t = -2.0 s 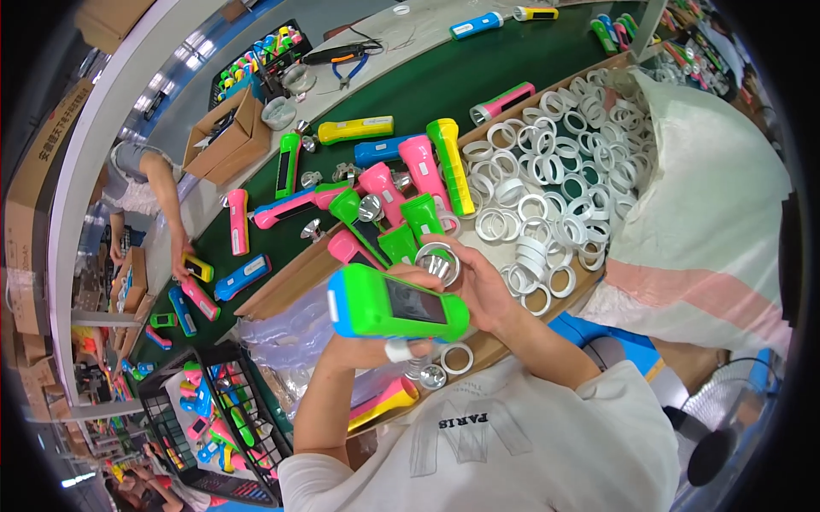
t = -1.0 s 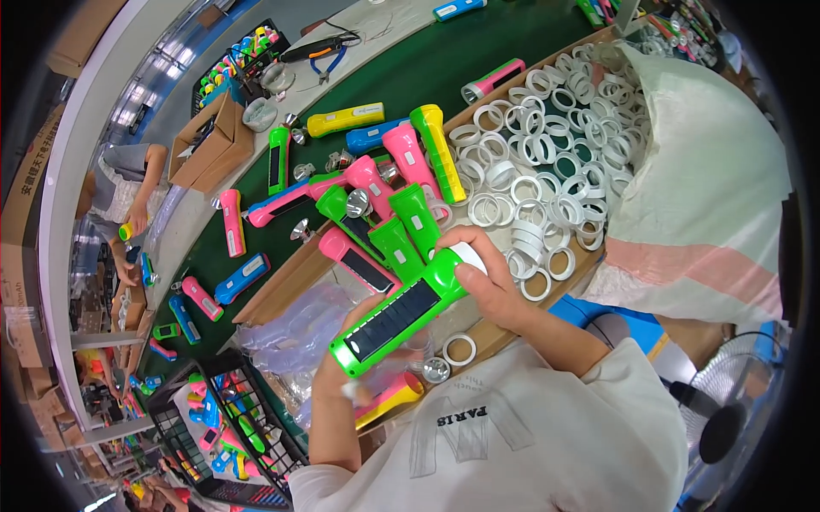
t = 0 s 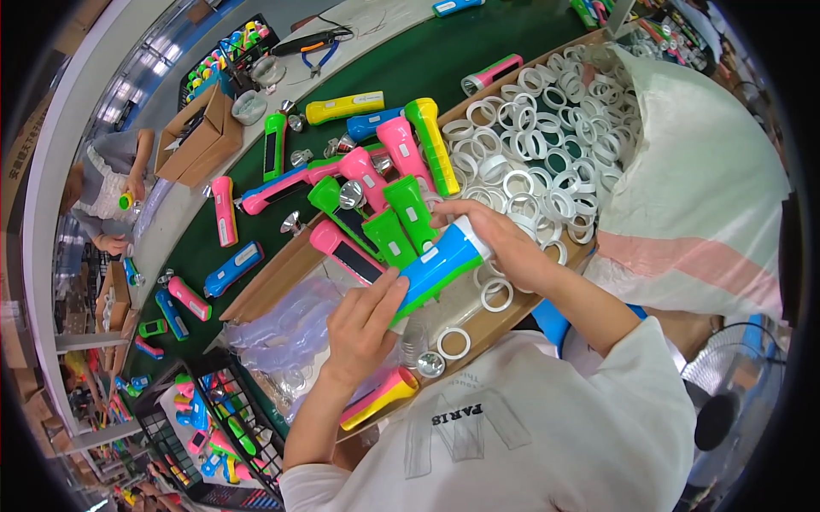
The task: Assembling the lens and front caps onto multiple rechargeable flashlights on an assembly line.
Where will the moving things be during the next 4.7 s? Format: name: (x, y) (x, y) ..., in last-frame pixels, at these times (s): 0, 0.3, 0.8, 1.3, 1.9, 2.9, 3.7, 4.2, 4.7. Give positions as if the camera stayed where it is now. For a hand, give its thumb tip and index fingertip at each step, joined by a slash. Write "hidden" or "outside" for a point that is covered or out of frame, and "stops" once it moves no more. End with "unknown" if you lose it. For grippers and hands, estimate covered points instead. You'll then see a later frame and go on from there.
green and blue flashlight: (433, 269) (451, 284) (462, 310) (449, 281) (398, 53) (472, 31) stops
white front cap ring: (473, 237) (479, 232) (470, 254) (460, 233) (394, 20) (489, 30) stops
blue and green flashlight: (372, 124) (372, 124) (372, 124) (372, 124) (372, 124) (372, 124) (411, 80) (480, 74) (382, 174)
white front cap ring: hidden hidden hidden hidden hidden (446, 222) (472, 214) (441, 219) (443, 247)
clear round lens: hidden hidden hidden hidden hidden (446, 222) (472, 214) (441, 221) (443, 247)
left hand: (386, 319)/(404, 278) (421, 323)/(421, 293) (472, 365)/(475, 319) (455, 326)/(438, 281) (394, 94)/(360, 68) (402, 156)/(403, 144) (387, 99)/(368, 103) (394, 137)/(417, 136) (398, 210)/(378, 175)
right hand: (474, 207)/(440, 208) (505, 219)/(456, 203) (477, 250)/(471, 245) (467, 222)/(458, 215) (471, 212)/(478, 192) (448, 254)/(449, 193) (468, 248)/(479, 188) (436, 249)/(450, 180) (442, 280)/(444, 232)

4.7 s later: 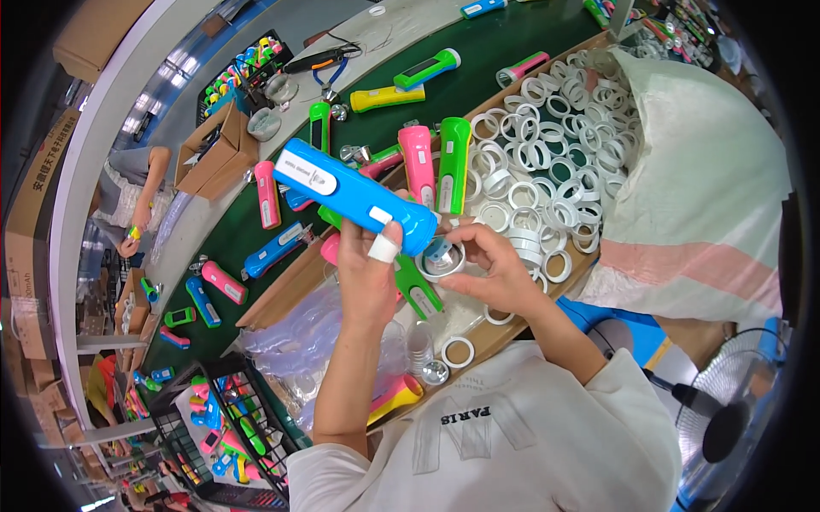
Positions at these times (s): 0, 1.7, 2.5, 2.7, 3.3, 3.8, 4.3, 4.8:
blue and green flashlight: (355, 198) (442, 261) (456, 273) (438, 302) (469, 269) (473, 285) stops
white front cap ring: (442, 256) hidden hidden (489, 266) (484, 238) (492, 247) (503, 258) (513, 270)
left hand: (394, 223)/(378, 191) (409, 320)/(419, 274) (425, 312)/(439, 269) (422, 340)/(428, 297) (426, 317)/(454, 275) (430, 324)/(456, 292) (422, 332)/(460, 301) (425, 336)/(453, 297)
right hand: (442, 287)/(443, 242) (451, 222)/(441, 224) (472, 217)/(460, 239) (483, 280)/(454, 253) (491, 219)/(473, 238) (491, 231)/(475, 254) (489, 242)/(474, 267) (496, 246)/(475, 258)

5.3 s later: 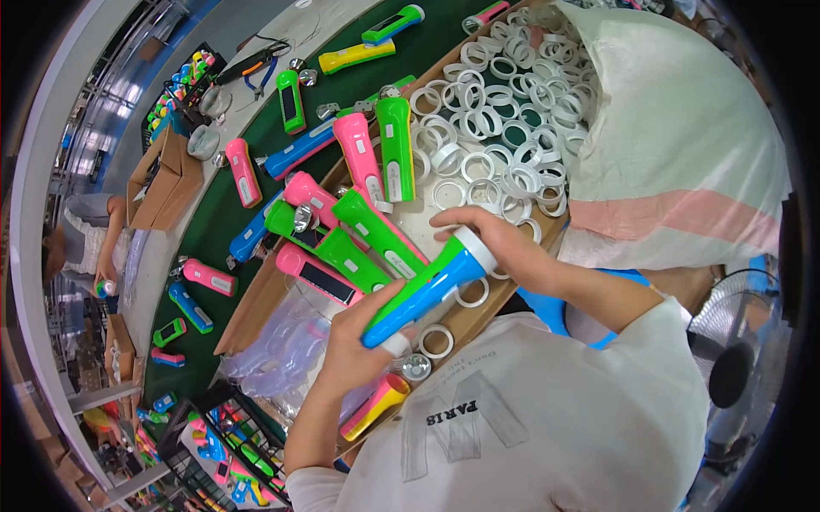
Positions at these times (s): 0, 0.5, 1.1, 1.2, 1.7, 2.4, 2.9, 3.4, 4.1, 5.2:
blue and green flashlight: (425, 289) (422, 275) (412, 313) (412, 390) (403, 267) (253, 222) (233, 210) stops
white front cap ring: (475, 248) (449, 223) (439, 245) (483, 349) (420, 210) (251, 179) (217, 197) stops
yellow and green flashlight: (356, 55) (356, 55) (356, 55) (356, 55) (356, 55) (356, 55) (356, 55) (356, 55) (356, 55) (287, 49)
white front cap ring: hidden hidden hidden hidden hidden hidden hidden (418, 217) (425, 173) (411, 184)
clear round lens: hidden hidden hidden hidden hidden hidden hidden (293, 301) (425, 173) (411, 184)
left hand: (413, 331)/(413, 286) (412, 316)/(403, 278) (415, 354)/(405, 304) (420, 411)/(416, 347) (420, 310)/(387, 254) (278, 247)/(244, 230) (301, 304)/(293, 290) (296, 323)/(298, 299) (355, 105)/(357, 91) (295, 81)/(315, 90)
right hand: (474, 225)/(442, 243) (468, 208)/(435, 202) (443, 264)/(402, 236) (474, 360)/(412, 318) (424, 187)/(395, 200) (447, 228)/(456, 198) (451, 215)/(456, 206) (424, 244)/(415, 207) (422, 211)/(420, 150) (411, 216)/(411, 150)

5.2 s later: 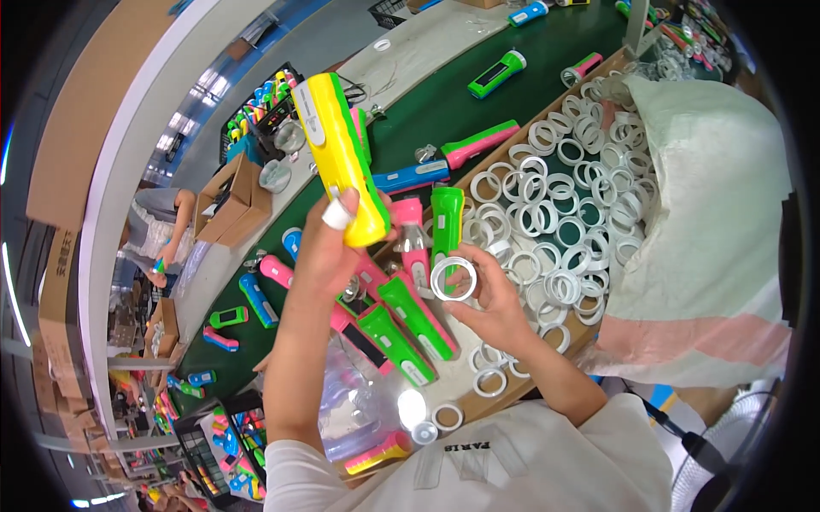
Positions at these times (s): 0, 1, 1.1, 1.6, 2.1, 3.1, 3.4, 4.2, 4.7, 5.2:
yellow and green flashlight: (341, 159) (369, 349) (374, 363) (395, 411) (431, 340) (421, 364) (430, 390) (427, 365) (392, 464) (432, 385)
white front cap ring: (454, 279) (440, 347) (441, 348) (450, 402) (444, 372) (433, 321) (430, 348) (430, 334) (403, 474) (433, 408)
left hand: (349, 189)/(373, 183) (423, 376)/(397, 326) (398, 392)/(381, 333) (381, 433)/(399, 399) (403, 379)/(418, 350) (394, 387)/(421, 364) (422, 418)/(449, 390) (427, 397)/(408, 365) (394, 480)/(418, 450) (398, 413)/(407, 378)
right hand: (449, 308)/(459, 247) (413, 359)/(415, 321) (416, 360)/(416, 327) (421, 413)/(413, 383) (454, 292)/(438, 295) (469, 317)/(442, 298) (438, 347)/(430, 328) (437, 339)/(427, 313) (405, 482)/(390, 457) (439, 371)/(427, 362)

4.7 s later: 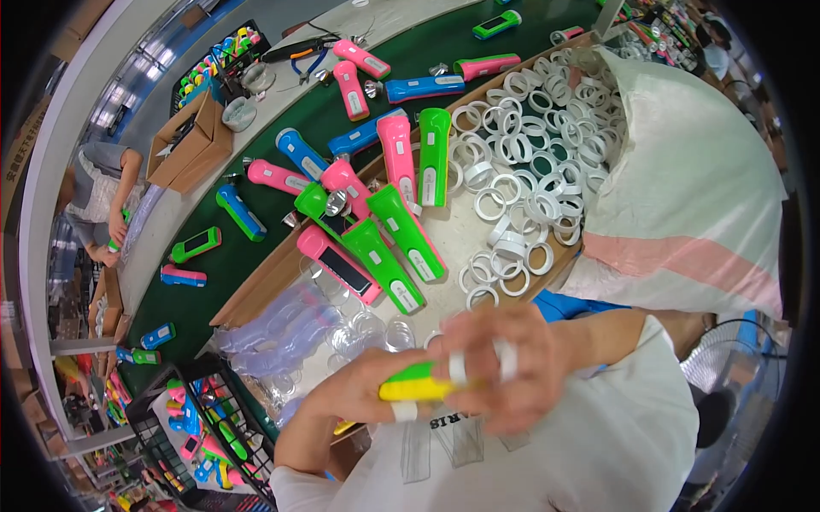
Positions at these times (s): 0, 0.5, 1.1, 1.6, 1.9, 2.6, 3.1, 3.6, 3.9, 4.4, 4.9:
yellow and green flashlight: (420, 380) (440, 292) (434, 280) (433, 294) (440, 315) (390, 271) (320, 275) (424, 290) (449, 327) (447, 347) (447, 305)
white front cap ring: (459, 369) (464, 301) (466, 246) (445, 248) (448, 257) (391, 221) (314, 215) (415, 245) (453, 267) (458, 283) (445, 263)
left hand: (419, 407)/(444, 360) (401, 334)/(414, 286) (411, 318)/(409, 277) (442, 338)/(412, 289) (453, 349)/(440, 307) (400, 317)/(386, 280) (304, 297)/(325, 273) (444, 335)/(412, 283) (459, 380)/(457, 316) (425, 401)/(473, 341) (455, 345)/(436, 304)
right hand: (460, 382)/(441, 348) (462, 260)/(440, 259) (462, 214)/(434, 225) (446, 247)/(427, 235) (456, 258)/(445, 252) (455, 208)/(446, 197) (450, 203)/(448, 179) (394, 239)/(402, 236) (438, 281)/(444, 262) (477, 285)/(457, 277) (426, 275)/(431, 255)

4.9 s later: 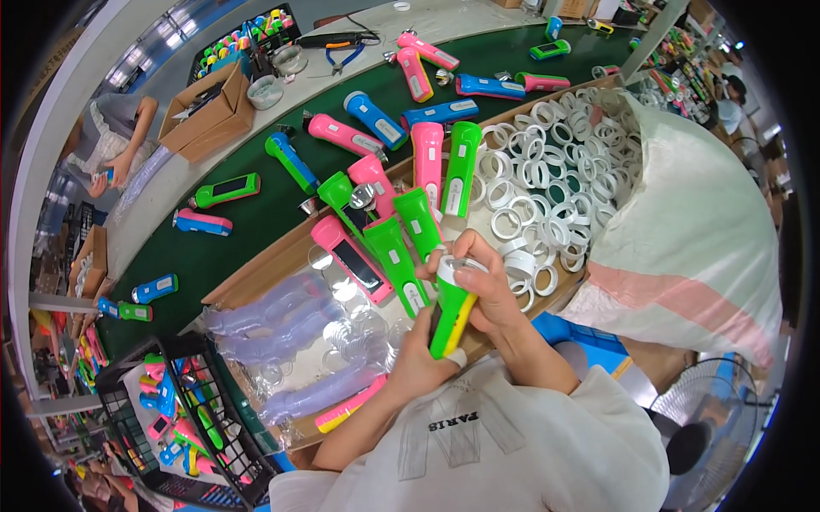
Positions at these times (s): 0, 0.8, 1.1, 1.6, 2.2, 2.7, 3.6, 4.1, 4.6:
yellow and green flashlight: (454, 311) (289, 238) (276, 182) stops
white front cap ring: (459, 270) (271, 191) (249, 191) stops
white front cap ring: hidden hidden hidden (508, 191) (528, 174) (540, 174) (510, 189) (418, 266) (412, 282)
pink and blue flashlight: (489, 87) (489, 87) (489, 87) (489, 87) (489, 87) (539, 73) (408, 160) (402, 202) (314, 282)
clear round lens: hidden hidden hidden hidden (528, 174) (539, 173) (510, 189) (420, 266) (412, 282)
left hand: (462, 351)/(447, 308) (327, 264)/(297, 237) (302, 250)/(288, 233) (321, 276)/(323, 263) (494, 100)/(499, 84) (519, 102)/(523, 70) (385, 191)/(382, 142) (418, 212)/(394, 125) (265, 334)/(273, 214)
right hand: (456, 276)/(458, 258) (481, 220)/(489, 201) (491, 208)/(502, 183) (501, 207)/(508, 199) (518, 198)/(537, 152) (535, 188)/(551, 158) (499, 214)/(522, 168) (418, 294)/(419, 223) (420, 313)/(412, 257)

